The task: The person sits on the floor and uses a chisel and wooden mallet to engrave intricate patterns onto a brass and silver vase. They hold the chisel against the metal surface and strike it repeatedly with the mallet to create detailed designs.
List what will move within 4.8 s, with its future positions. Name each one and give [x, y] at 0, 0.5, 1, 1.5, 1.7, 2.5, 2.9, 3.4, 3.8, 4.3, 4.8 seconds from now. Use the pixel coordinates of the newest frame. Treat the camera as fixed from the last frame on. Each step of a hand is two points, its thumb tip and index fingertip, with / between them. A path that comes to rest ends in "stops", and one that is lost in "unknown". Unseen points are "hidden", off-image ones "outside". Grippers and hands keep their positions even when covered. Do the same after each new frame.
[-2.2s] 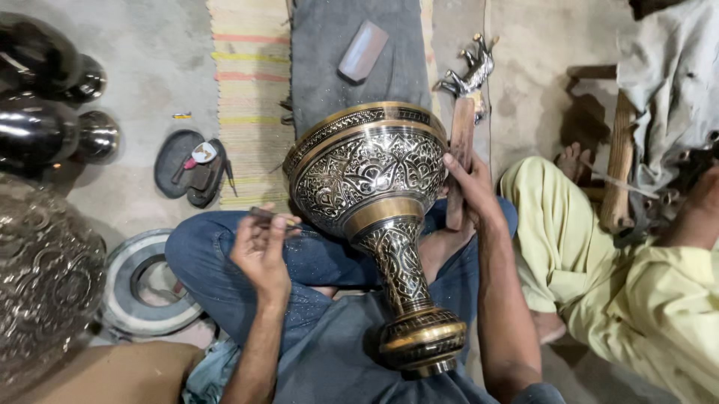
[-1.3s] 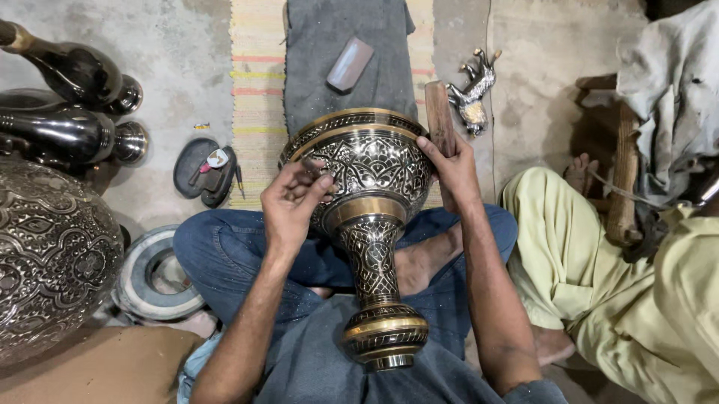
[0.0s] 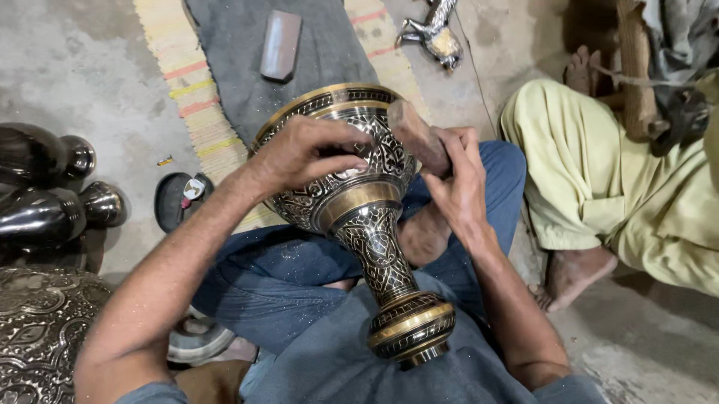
wooden mallet stick: [425, 141] [423, 154] [448, 153] [418, 157] [418, 160] [472, 139] [461, 150] [481, 140] [463, 148] [488, 138] [414, 166]
right hand: [429, 173]/[436, 132] [426, 167]/[434, 138] [439, 168]/[435, 154] [435, 166]/[436, 145] [435, 172]/[437, 148] [439, 146]/[454, 142] [443, 150]/[458, 142] [441, 144]/[453, 142] [443, 142]/[454, 144] [442, 142]/[449, 145] [438, 166]/[434, 153]

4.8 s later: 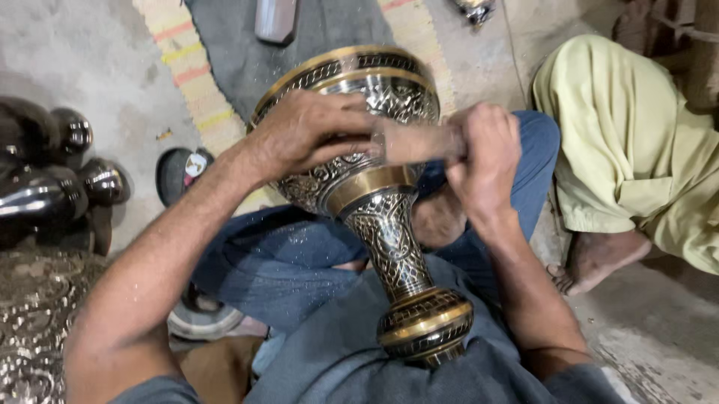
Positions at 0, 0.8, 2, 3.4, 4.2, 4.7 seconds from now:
wooden mallet stick: [433, 143] [497, 111] [480, 168] [458, 162] [446, 159] [494, 138]
small metal chisel: [357, 137] [377, 135] [390, 154] [390, 149] [381, 147] [378, 143]
left hand: [374, 156]/[385, 130] [371, 153]/[396, 127] [386, 168]/[413, 156] [386, 165]/[411, 145] [384, 165]/[405, 143] [380, 162]/[401, 140]
right hand: [460, 142]/[456, 128] [458, 115]/[478, 113] [458, 138]/[469, 144] [451, 140]/[470, 131] [443, 134]/[452, 127] [465, 124]/[475, 124]

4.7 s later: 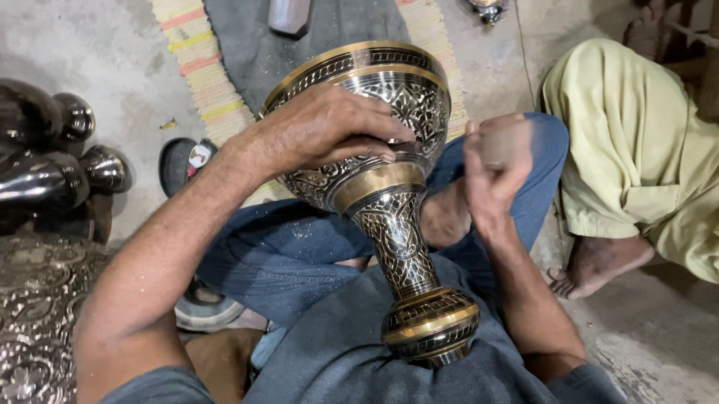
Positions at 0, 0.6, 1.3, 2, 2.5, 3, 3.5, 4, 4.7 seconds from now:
engraved brass and silver vase: [373, 173] [373, 177] [363, 183] [354, 181] [357, 173] stops
wooden mallet stick: [502, 144] [467, 97] [438, 58] [401, 67] [388, 34] [384, 20] [388, 27] [371, 60] [392, 66]
small metal chisel: [389, 143] [237, 202] [268, 154] [315, 154] [321, 169] [316, 169] [318, 174] [326, 173] [322, 167]
left hand: [390, 162]/[411, 141] [236, 196]/[226, 185] [286, 156]/[268, 138] [335, 152]/[318, 143] [333, 155]/[314, 143] [334, 149]/[319, 146] [330, 153]/[315, 145] [338, 153]/[328, 150] [339, 153]/[329, 149]
right hand: [474, 128]/[484, 129] [442, 103]/[451, 94] [421, 84]/[434, 68] [423, 105]/[410, 42] [377, 52]/[353, 35] [377, 44]/[340, 21] [386, 41]/[337, 24] [373, 89]/[350, 43] [390, 65]/[379, 50]

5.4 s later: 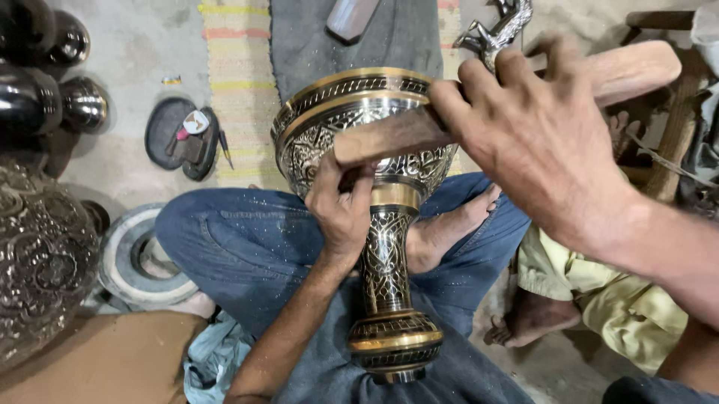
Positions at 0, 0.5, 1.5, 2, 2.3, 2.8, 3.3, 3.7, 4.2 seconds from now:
wooden mallet stick: [500, 109] [494, 109] [482, 118] [475, 115] [450, 117] [454, 114] [466, 112] [470, 111] [463, 117]
small metal chisel: [348, 176] [347, 182] [346, 176] [338, 187] hidden hidden hidden hidden hidden
left hand: [363, 166]/[354, 151] [366, 165]/[353, 153] [364, 164]/[360, 155] [356, 167]/[340, 154] [361, 171]/[352, 165] [360, 183]/[346, 185] [357, 179]/[340, 172] [357, 181]/[343, 176] [357, 180]/[354, 181]
right hand: [499, 109]/[463, 82] [478, 118]/[464, 94] [469, 129]/[460, 103] [459, 120]/[448, 90] [433, 121]/[411, 90] [444, 132]/[401, 105] [432, 132]/[410, 110] [442, 121]/[424, 106] [429, 119]/[403, 112]

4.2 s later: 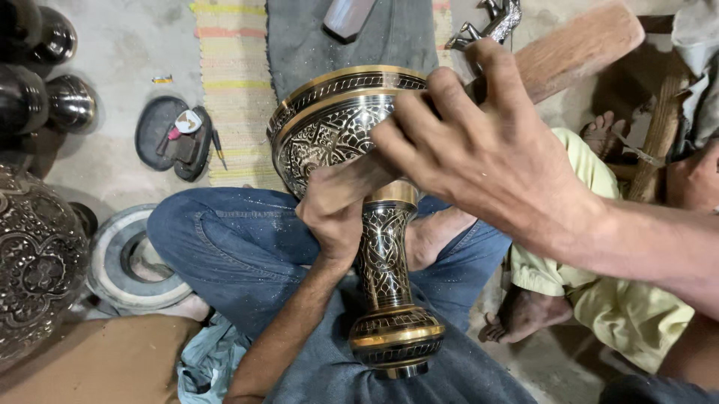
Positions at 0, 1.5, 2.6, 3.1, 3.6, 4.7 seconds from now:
wooden mallet stick: [472, 112] [452, 147] [450, 153] [452, 156] [466, 147] [444, 163]
left hand: [357, 177]/[354, 178] [361, 155]/[375, 130] [358, 157]/[375, 134] [357, 155]/[373, 134] [355, 155]/[371, 132] [349, 156]/[367, 137]
right hand: [437, 115]/[414, 106] [421, 173]/[446, 159] [451, 164]/[467, 148] [454, 162]/[471, 149] [455, 171]/[476, 153] [448, 173]/[460, 159]

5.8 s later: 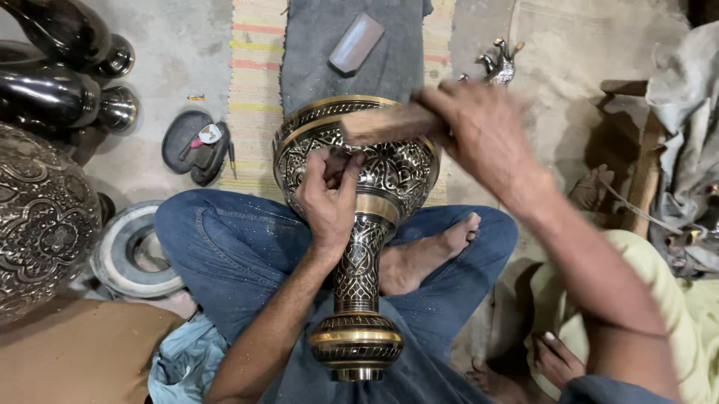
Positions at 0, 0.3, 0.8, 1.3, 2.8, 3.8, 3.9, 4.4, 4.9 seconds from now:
engraved brass and silver vase: [357, 202] [360, 196] [358, 194] [358, 194] [358, 192] [360, 194] [362, 192] stops
wooden mallet stick: [427, 119] [432, 77] [444, 78] [454, 74] [452, 79] [444, 92] [432, 95] [458, 58] [430, 69]
small metal chisel: [336, 160] [337, 170] [332, 171] [333, 170] [333, 174] [326, 172] [321, 135] [364, 115] [360, 114]
left hand: [357, 160]/[343, 155] [358, 159]/[343, 155] [357, 155]/[336, 144] [357, 156]/[341, 155] [360, 154]/[342, 150] [347, 152]/[332, 145] [344, 139]/[332, 124] [380, 125]/[367, 109] [376, 125]/[366, 104]
right hand: [427, 134]/[423, 100] [412, 92]/[414, 69] [414, 94]/[413, 72] [427, 95]/[415, 73] [427, 93]/[422, 72] [430, 101]/[430, 80] [436, 115]/[444, 82] [441, 60]/[443, 43] [430, 86]/[433, 53]

